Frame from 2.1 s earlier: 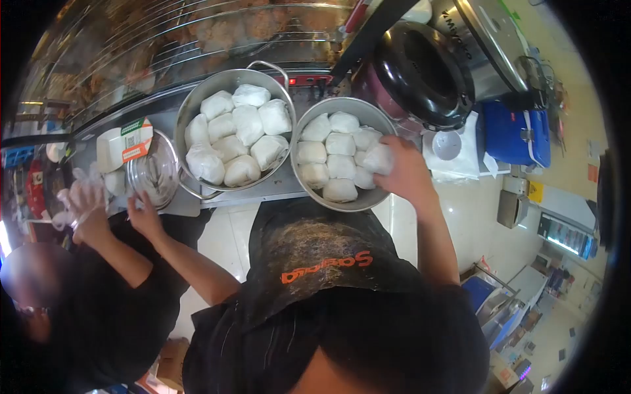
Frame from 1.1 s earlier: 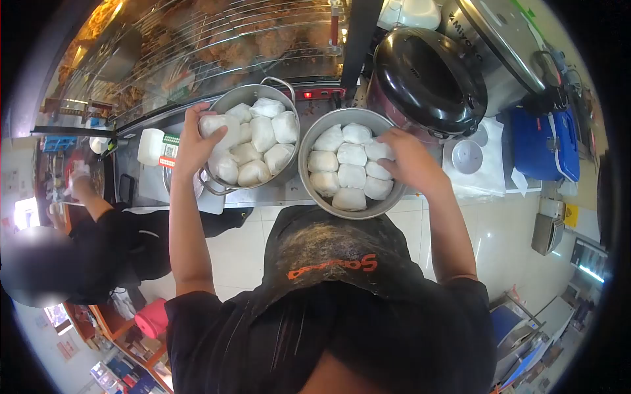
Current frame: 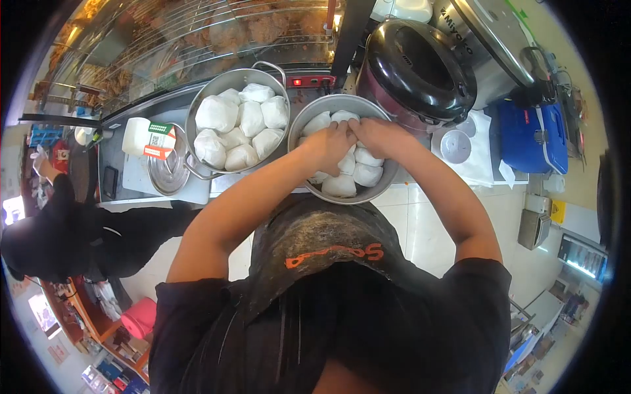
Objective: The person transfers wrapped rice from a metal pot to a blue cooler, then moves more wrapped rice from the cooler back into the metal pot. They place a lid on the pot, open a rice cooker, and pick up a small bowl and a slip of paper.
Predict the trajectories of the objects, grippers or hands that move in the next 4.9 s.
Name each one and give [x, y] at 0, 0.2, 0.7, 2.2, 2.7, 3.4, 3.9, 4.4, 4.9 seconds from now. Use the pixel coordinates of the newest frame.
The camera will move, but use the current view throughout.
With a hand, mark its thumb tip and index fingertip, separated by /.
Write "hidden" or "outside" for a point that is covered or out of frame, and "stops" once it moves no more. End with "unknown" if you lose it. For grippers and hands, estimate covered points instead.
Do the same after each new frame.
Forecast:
white wrapped rice portion: hidden hidden [375, 136] [260, 80] [250, 104] [270, 111] stops
white wrapped rice portion: hidden hidden hidden [230, 116] [201, 100] [246, 83] [235, 84] stops
white wrapped rice portion: hidden hidden hidden hidden hidden [342, 129] [340, 136] [320, 149] [223, 167]
left hand: [334, 171]/[352, 134] [332, 172]/[352, 138] [338, 171]/[352, 135] [240, 136]/[225, 119] [216, 112]/[191, 102] [252, 84]/[252, 63] [277, 116]/[274, 88] [331, 177]/[313, 120] [212, 188]/[225, 144]
right hand: [368, 144]/[355, 129] [364, 144]/[353, 125] [382, 147]/[378, 111] [264, 75]/[259, 52] [253, 124]/[266, 98] [349, 144]/[342, 111] [348, 138]/[346, 122] [333, 142]/[325, 142] [224, 148]/[257, 152]

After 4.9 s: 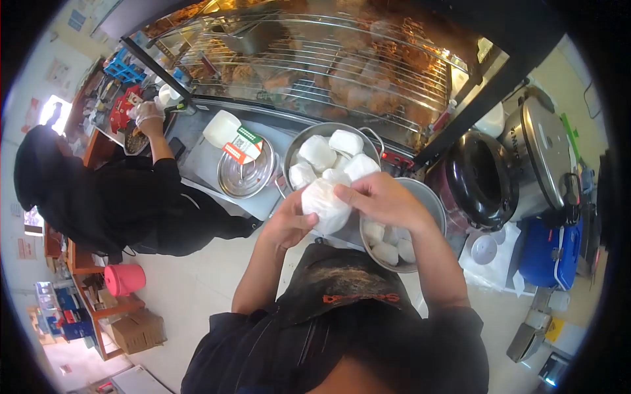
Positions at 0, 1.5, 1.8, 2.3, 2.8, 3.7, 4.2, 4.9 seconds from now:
white wrapped rice portion: [317, 152] [303, 141] [309, 145] [308, 145] [303, 142] stops
white wrapped rice portion: [325, 205] [321, 122] [317, 126] [326, 127] stops
white wrapped rice portion: hidden [406, 243] [406, 243] [406, 243] [406, 243] [411, 206] [329, 160] [354, 172]
white wrapped rice portion: [373, 232] [373, 232] [373, 232] [373, 232] [373, 232] hidden hidden [320, 172]
left hand: [315, 218]/[329, 186] [307, 148]/[284, 127] [318, 152]/[298, 136] [308, 162]/[298, 141] [318, 180]/[317, 161] [380, 241]/[385, 230] [380, 242]/[402, 225] [319, 188]/[318, 158]
right hand: [337, 192]/[353, 204] [321, 140]/[325, 116] [323, 143]/[324, 119] [344, 147]/[342, 122] [418, 230]/[423, 212] [410, 221]/[412, 185] [332, 179]/[331, 148] [356, 153]/[366, 141]

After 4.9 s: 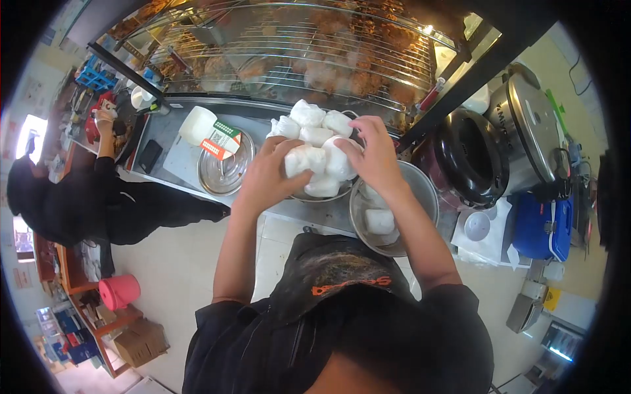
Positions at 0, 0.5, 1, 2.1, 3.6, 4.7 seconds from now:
white wrapped rice portion: [305, 162] [302, 187] [302, 177] [302, 176] [299, 177] [308, 173]
white wrapped rice portion: hidden [303, 150] [296, 148] [285, 154] [277, 160] [277, 160]
white wrapped rice portion: [380, 221] [374, 221] [382, 147] [305, 130] stops
white wrapped rice portion: [376, 183] [376, 183] [376, 183] [376, 183] [353, 112] [340, 127]
left hand: [305, 178]/[301, 146] [304, 194]/[312, 158] [303, 194]/[315, 161] [306, 191]/[298, 154] [310, 190]/[280, 156] [325, 194]/[296, 160]
right hand: [342, 138]/[351, 124] [376, 237]/[375, 212] [375, 173]/[384, 128] [338, 124]/[336, 101] [356, 122]/[356, 99] [337, 156]/[347, 121]

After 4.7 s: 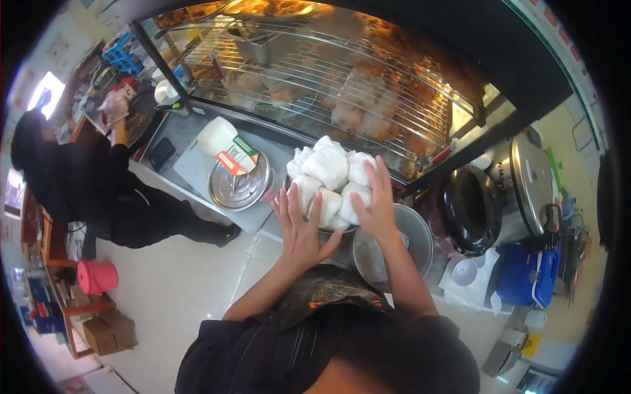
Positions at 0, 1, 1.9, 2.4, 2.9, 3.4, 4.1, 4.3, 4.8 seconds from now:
round steel pot lid: [239, 179] [240, 176] [333, 171] [344, 176] stops
left hand: [337, 228]/[319, 193] [239, 182]/[233, 172] [331, 177]/[340, 159] [347, 184]/[346, 163] [327, 208]/[325, 187] [287, 208]/[284, 189] [240, 207]/[235, 194] [238, 213]/[235, 201] [276, 232]/[273, 221]
right hand: [354, 194]/[368, 164] [397, 212]/[402, 190] [408, 247]/[416, 228] [409, 249]/[418, 233] [424, 272]/[442, 268] [412, 271]/[404, 275] [409, 274]/[400, 279] [392, 273]/[386, 278] [402, 295]/[388, 288]

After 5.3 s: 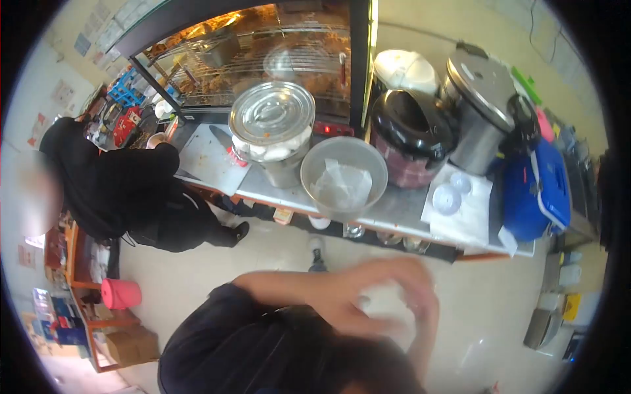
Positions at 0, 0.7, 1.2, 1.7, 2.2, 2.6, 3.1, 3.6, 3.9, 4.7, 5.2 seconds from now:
small white bowl: [446, 199] [446, 199] [461, 206] [560, 185] [558, 177] stops
white rice paddle: hidden hidden [521, 92] [521, 92] [521, 92] [513, 83] [557, 118] [600, 174] hidden hidden hidden
large silver rice cooker lid: [483, 87] [483, 87] [483, 87] [483, 87] [483, 87] [483, 87] [483, 87] [483, 87] [489, 91] [489, 24] [461, 3]
left hand: [397, 329]/[429, 301] [366, 198]/[370, 184] [430, 208]/[433, 199] [485, 203]/[485, 190] [473, 201]/[473, 189] [470, 198]/[468, 186] [424, 198]/[420, 186] [521, 171]/[525, 147] [538, 135]/[533, 111] unknown
right hand: [425, 287]/[419, 283] [425, 243]/[423, 242] [471, 211]/[473, 214] [565, 194]/[561, 190] [564, 134]/[567, 137] [512, 92]/[514, 88] [532, 85]/[532, 86] [587, 184]/[588, 171] [543, 207]/[543, 195] [523, 167]/[520, 156] [533, 156]/[532, 146]

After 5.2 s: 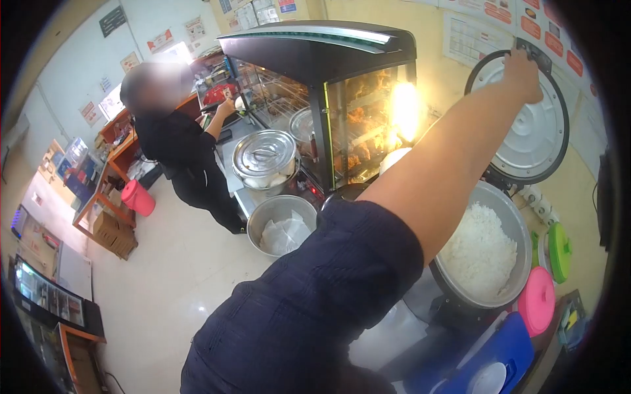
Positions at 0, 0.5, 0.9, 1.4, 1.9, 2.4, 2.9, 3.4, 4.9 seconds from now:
small white bowl: [488, 380] [488, 380] [488, 380] [488, 380] [488, 380] [488, 380] [488, 380] [488, 380] [270, 298]
left hand: [535, 88]/[529, 71] [438, 300]/[447, 289] [307, 316]/[314, 312] [271, 283]/[281, 275] [266, 286]/[274, 276] [267, 290]/[274, 280] [269, 289]/[276, 283] [277, 285]/[288, 283] [255, 287]/[268, 289]
right hand: [480, 337]/[492, 327] [464, 305]/[476, 292] [426, 301]/[440, 287] [373, 279]/[389, 267] [355, 269]/[370, 259] [354, 273]/[369, 263] [369, 284]/[385, 276] unknown

